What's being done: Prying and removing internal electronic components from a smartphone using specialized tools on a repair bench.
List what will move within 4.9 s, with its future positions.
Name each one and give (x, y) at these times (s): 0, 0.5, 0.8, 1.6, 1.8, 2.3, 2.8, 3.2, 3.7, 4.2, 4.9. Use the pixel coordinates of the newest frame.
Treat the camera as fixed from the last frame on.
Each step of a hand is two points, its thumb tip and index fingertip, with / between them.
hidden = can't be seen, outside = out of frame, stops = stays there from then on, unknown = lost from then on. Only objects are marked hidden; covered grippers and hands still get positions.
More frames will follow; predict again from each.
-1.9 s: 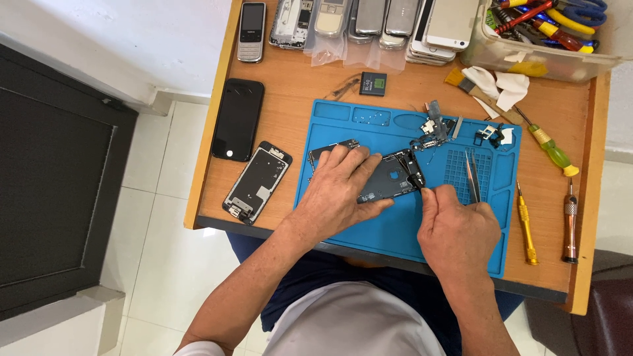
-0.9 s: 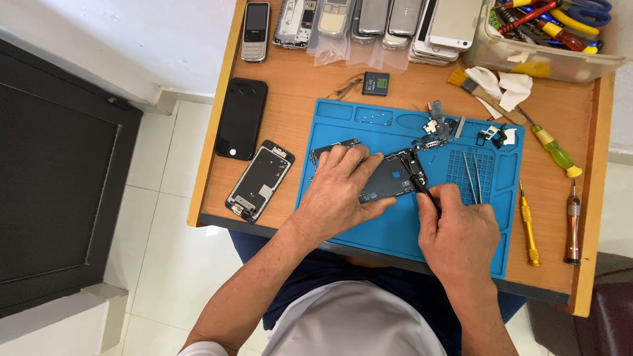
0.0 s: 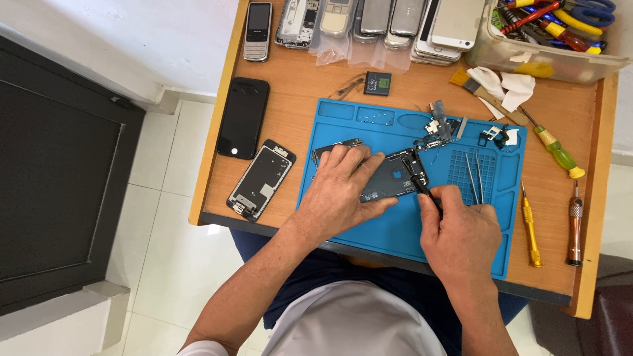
black phone rear housing: (384, 179) (384, 179) (384, 179) (384, 178) (387, 175) (388, 164) (389, 167) (389, 184) (376, 201) (371, 204) (400, 187)
black precision screwdriver: (424, 191) (424, 191) (424, 190) (424, 187) (442, 196) (500, 196) (490, 214) (494, 227) (501, 248) stops
left hand: (392, 201)/(382, 157) (392, 201)/(382, 157) (392, 201)/(383, 156) (391, 200)/(382, 156) (399, 200)/(384, 152) (399, 194)/(383, 142) (376, 160)/(379, 123) (381, 169)/(394, 153) (382, 163)/(389, 166) (382, 166)/(390, 169) (358, 240)/(357, 147)
right hand: (424, 197)/(431, 199) (423, 196)/(430, 198) (421, 195)/(430, 197) (419, 191)/(429, 200) (435, 199)/(445, 202) (499, 219)/(490, 195) (477, 221)/(493, 197) (436, 185)/(448, 143) (414, 180)/(415, 151) (406, 182)/(408, 157) (436, 195)/(451, 191)

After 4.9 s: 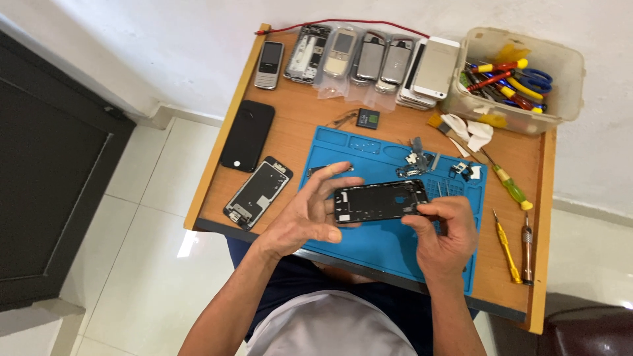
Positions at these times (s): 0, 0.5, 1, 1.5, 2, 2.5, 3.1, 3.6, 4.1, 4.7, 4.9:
left hand: (342, 244)/(345, 165) (353, 237)/(351, 181) (338, 211)/(352, 190) (333, 214)/(353, 207) (334, 213)/(354, 209) (342, 212)/(340, 170) (346, 220)/(336, 166) (344, 218)/(337, 170) (344, 213)/(350, 172) (345, 222)/(342, 171) (343, 226)/(344, 173)
right hand: (409, 211)/(421, 209) (405, 210)/(414, 208) (413, 203)/(424, 197) (412, 202)/(415, 205) (411, 203)/(414, 207) (415, 204)/(425, 191) (418, 199)/(417, 182) (415, 199)/(411, 186) (412, 203)/(400, 195) (414, 200)/(402, 192) (416, 198)/(405, 191)

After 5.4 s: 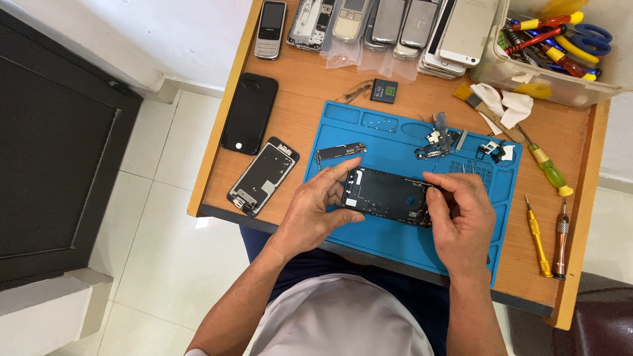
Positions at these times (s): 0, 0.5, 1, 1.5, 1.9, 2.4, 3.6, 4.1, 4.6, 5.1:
black precision screwdriver: (490, 256) (490, 256) (490, 256) (490, 256) (490, 256) (490, 256) (490, 256) (490, 256) (494, 240) (456, 218)
narrow phone logic board: (341, 150) (341, 150) (341, 150) (341, 150) (341, 150) (342, 151) (333, 123) stops
left hand: (355, 217)/(353, 161) (355, 213)/(356, 162) (357, 214)/(353, 160) (360, 219)/(356, 166) (355, 218)/(351, 171) (334, 156)/(328, 144) (360, 227)/(353, 171) (361, 213)/(355, 172) (356, 208)/(355, 170) (355, 205)/(355, 170)
right hand: (437, 185)/(426, 173) (436, 184)/(432, 169) (435, 185)/(434, 169) (431, 181)/(426, 171) (424, 182)/(420, 175) (425, 184)/(423, 175) (475, 244)/(488, 232) (464, 259)/(491, 242) (509, 266)/(517, 251) (468, 249)/(483, 240)

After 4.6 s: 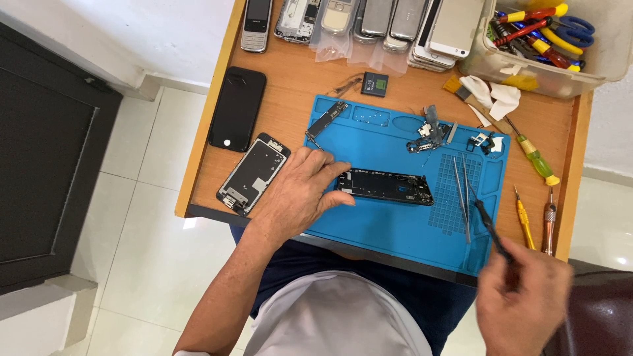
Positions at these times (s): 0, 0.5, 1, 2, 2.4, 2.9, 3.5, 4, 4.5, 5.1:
black precision screwdriver: (492, 230) (440, 206) (389, 207) (386, 204) (388, 202) (390, 200) (383, 201) (387, 202) (389, 202) (387, 197)
right hand: (501, 255)/(509, 240) (463, 240)/(478, 231) (415, 238)/(414, 221) (413, 230)/(411, 216) (410, 231)/(407, 216) (419, 231)/(418, 216) (412, 230)/(409, 215) (410, 231)/(410, 217) (410, 233)/(409, 216) (410, 231)/(405, 208)

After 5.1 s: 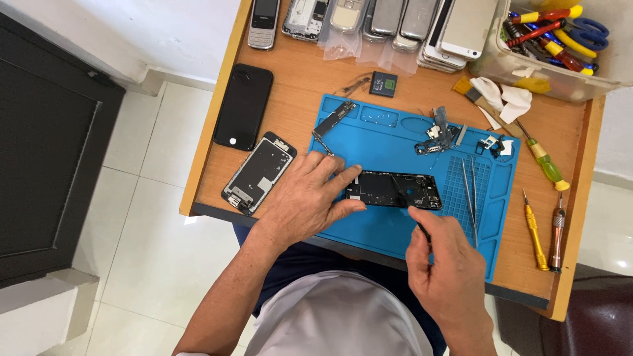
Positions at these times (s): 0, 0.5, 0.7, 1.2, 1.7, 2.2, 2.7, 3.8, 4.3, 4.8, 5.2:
black precision screwdriver: (412, 210) (407, 203) (405, 202) (411, 199) (414, 201) (419, 200) (419, 200) (418, 201) (421, 204) (423, 206) (428, 210)
right hand: (418, 234)/(414, 211) (415, 218)/(411, 204) (415, 219)/(409, 204) (420, 214)/(419, 199) (422, 213)/(424, 201) (424, 212)/(431, 193) (426, 211)/(430, 194) (426, 212)/(425, 198) (423, 215)/(426, 195) (426, 218)/(427, 199) (429, 221)/(430, 203)

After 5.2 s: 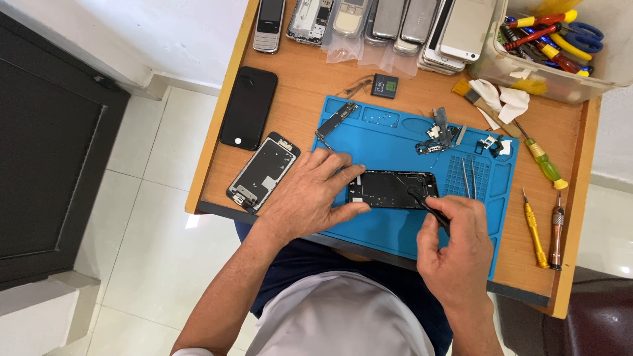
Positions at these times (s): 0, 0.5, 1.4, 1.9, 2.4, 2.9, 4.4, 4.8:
black precision screwdriver: (429, 208) (433, 166) (420, 156) (432, 172) (434, 192) (435, 212) (415, 200) (415, 199)
left hand: (368, 208)/(364, 167) (369, 206)/(368, 166) (366, 132)/(382, 127) (364, 132)/(379, 128) (362, 137)/(375, 122) (365, 216)/(363, 165) (367, 202)/(363, 162) (367, 202)/(363, 162)
right hand: (430, 219)/(432, 201) (445, 168)/(437, 157) (422, 162)/(422, 150) (437, 181)/(437, 171) (438, 204)/(441, 195) (439, 223)/(440, 213) (419, 210)/(415, 200) (419, 210)/(415, 200)

